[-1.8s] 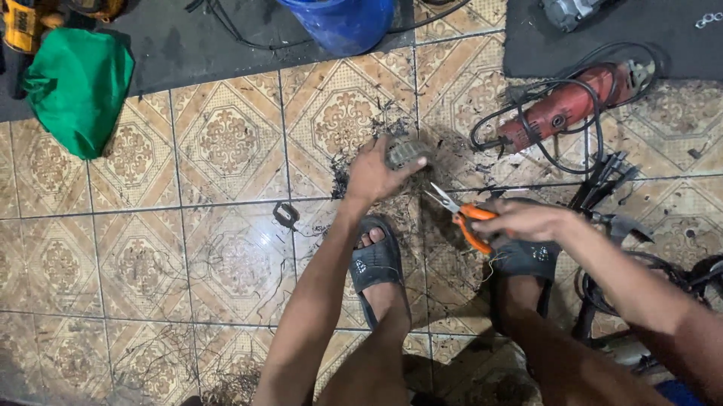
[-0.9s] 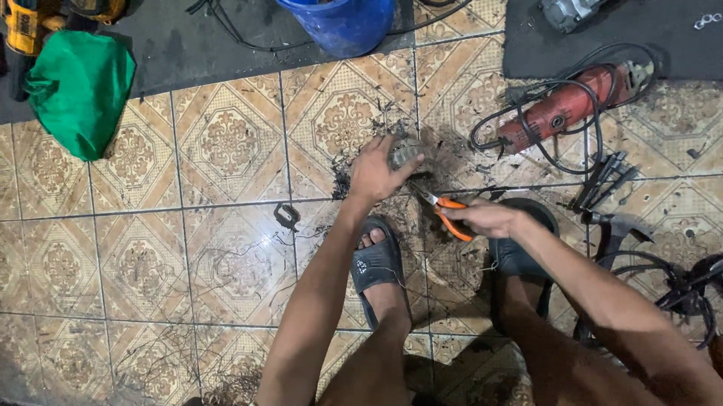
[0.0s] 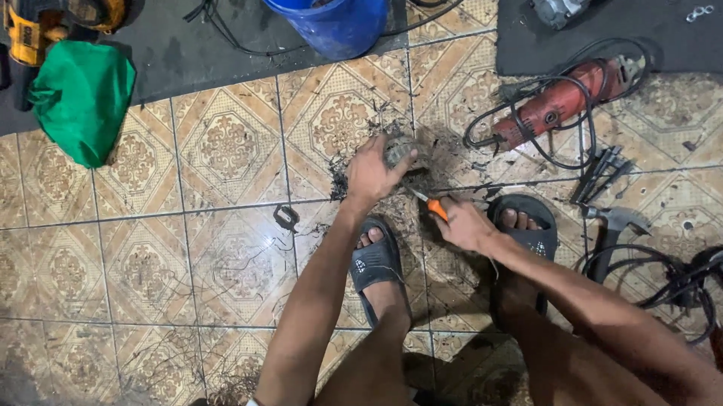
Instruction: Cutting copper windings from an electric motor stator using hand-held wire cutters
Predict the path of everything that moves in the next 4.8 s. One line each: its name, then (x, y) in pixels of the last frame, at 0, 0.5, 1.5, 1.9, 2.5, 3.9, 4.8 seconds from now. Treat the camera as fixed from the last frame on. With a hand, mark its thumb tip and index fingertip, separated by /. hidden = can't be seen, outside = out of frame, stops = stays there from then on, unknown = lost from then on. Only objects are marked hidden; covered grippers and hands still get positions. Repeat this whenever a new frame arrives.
grey metal motor stator: (404, 155) (403, 154) (405, 155) (404, 156) (403, 155) (396, 169) (397, 160)
orange-handled pliers: (433, 205) (430, 204) (442, 209) (437, 206) (426, 199) (430, 254) (452, 254)
left hand: (418, 157)/(396, 148) (418, 156)/(396, 148) (421, 158)/(395, 152) (419, 157)/(394, 153) (421, 157)/(394, 153) (397, 166)/(382, 166) (395, 144)/(376, 153)
right hand: (427, 223)/(436, 218) (427, 219)/(433, 214) (443, 213)/(446, 214) (429, 209)/(432, 213) (434, 213)/(436, 203) (433, 275)/(444, 275) (465, 280)/(467, 270)

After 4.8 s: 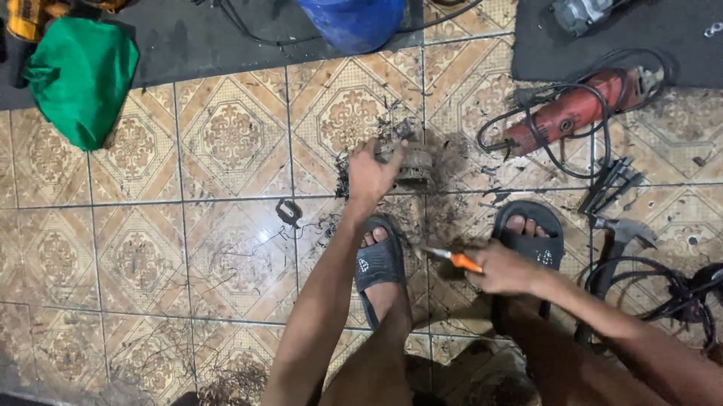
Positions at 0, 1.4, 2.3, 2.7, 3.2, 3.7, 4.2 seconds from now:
grey metal motor stator: (407, 161) (407, 162) (408, 164) (408, 163) (402, 163) (412, 177) (421, 168)
orange-handled pliers: (458, 259) (428, 221) (428, 207) (424, 205) (421, 266) (427, 277) (420, 268)
left hand: (407, 145)/(386, 153) (411, 144)/(388, 154) (411, 146)/(388, 153) (410, 146)/(388, 152) (405, 144)/(380, 148) (388, 162)/(387, 177) (435, 162)/(411, 155)
right hand: (470, 286)/(472, 275) (431, 233)/(428, 230) (428, 227)/(429, 222) (432, 230)/(433, 209) (443, 283)/(436, 264) (439, 299)/(444, 280) (436, 294)/(441, 282)

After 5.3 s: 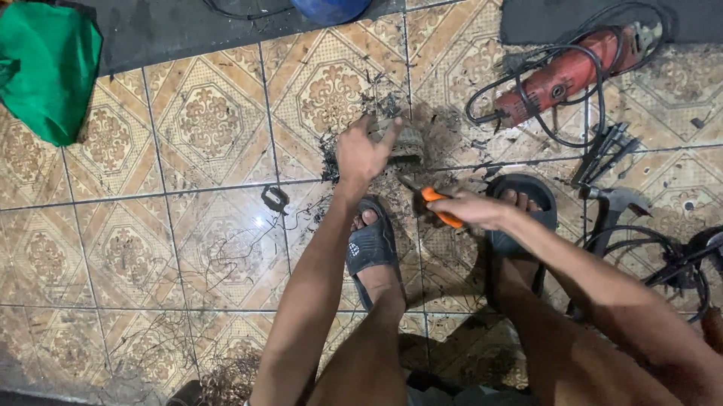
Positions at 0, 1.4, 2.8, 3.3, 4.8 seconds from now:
grey metal motor stator: (398, 143) (403, 150) (408, 149) (407, 126) (403, 121)
orange-handled pliers: (434, 201) (420, 243) (422, 276) (425, 245) (453, 182)
left hand: (406, 123)/(384, 128) (381, 137)/(368, 146) (387, 132)/(389, 153) (382, 116)/(383, 106) (416, 122)/(395, 100)
right hand: (427, 211)/(425, 214) (429, 267)/(431, 256) (446, 292)/(436, 279) (434, 273)/(443, 269) (452, 189)/(451, 188)

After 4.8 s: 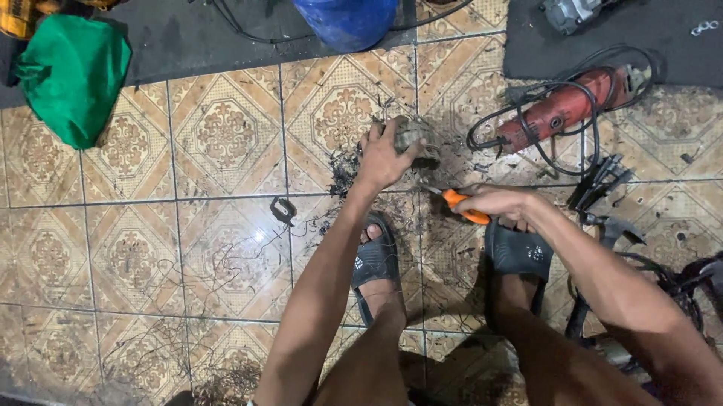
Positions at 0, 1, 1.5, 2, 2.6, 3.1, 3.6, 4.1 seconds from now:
grey metal motor stator: (411, 143) (417, 147) (416, 145) (412, 145) (406, 164) stops
orange-handled pliers: (456, 202) (437, 202) (440, 205) (437, 213) (449, 247) stops
left hand: (425, 144)/(405, 123) (429, 149)/(415, 127) (429, 143)/(410, 126) (424, 144)/(403, 126) (414, 159)/(386, 139) (340, 352)/(344, 358) (338, 359)/(331, 368) (326, 370)/(324, 376)
right hand: (456, 209)/(455, 208) (446, 227)/(449, 211) (438, 202)/(434, 204) (438, 237)/(443, 218) (446, 264)/(458, 266) (446, 261)/(461, 268) (448, 262)/(457, 260) (450, 263)/(460, 265)

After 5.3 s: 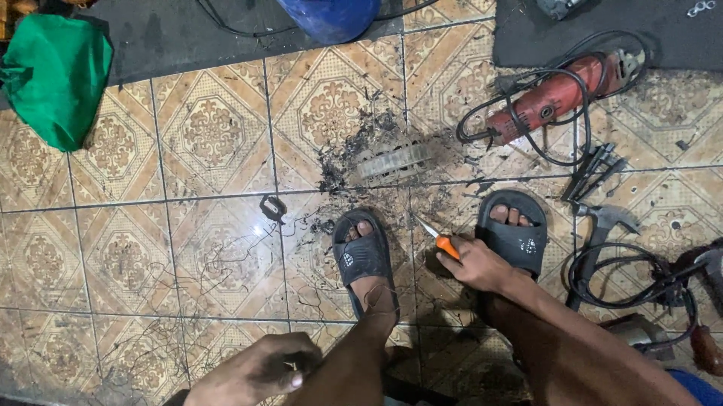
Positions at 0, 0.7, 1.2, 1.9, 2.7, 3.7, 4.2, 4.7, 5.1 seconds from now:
orange-handled pliers: (443, 241) (442, 242) (443, 241) (444, 240) (490, 223) (491, 218) (465, 243) (440, 258) (442, 255)
left hand: (312, 386)/(319, 380) (306, 384)/(327, 369) (303, 390)/(309, 381) (298, 352)/(311, 362) (326, 327)/(333, 325) (175, 205)/(196, 238) (110, 316)/(126, 335) unknown
right hand: (438, 258)/(452, 259) (436, 258)/(457, 263) (438, 259)/(455, 256) (439, 258)/(451, 258) (496, 225)/(484, 228) (492, 213)/(498, 225) (464, 239)/(464, 247) (438, 278)/(453, 279) (444, 275)/(462, 284)

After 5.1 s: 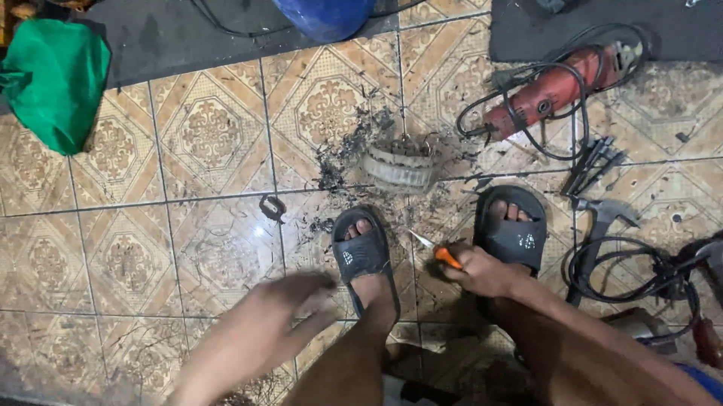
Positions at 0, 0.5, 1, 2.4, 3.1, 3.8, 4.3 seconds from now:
grey metal motor stator: (399, 165) (399, 161) (399, 152) (397, 140) (416, 147) (414, 145) (406, 145)
orange-handled pliers: (441, 253) (441, 254) (440, 253) (457, 253) (423, 216) (427, 216) (422, 211)
left hand: (337, 317)/(338, 294) (390, 186)/(384, 153) (395, 171)/(368, 133) (416, 153)/(392, 116) (434, 166)/(410, 126) (433, 166)/(410, 125) (418, 166)/(395, 124)
right hand: (443, 273)/(462, 281) (441, 274)/(459, 275) (439, 273)/(458, 277) (450, 267)/(443, 251) (423, 215)/(427, 224) (423, 222)/(424, 223) (430, 236)/(428, 224)

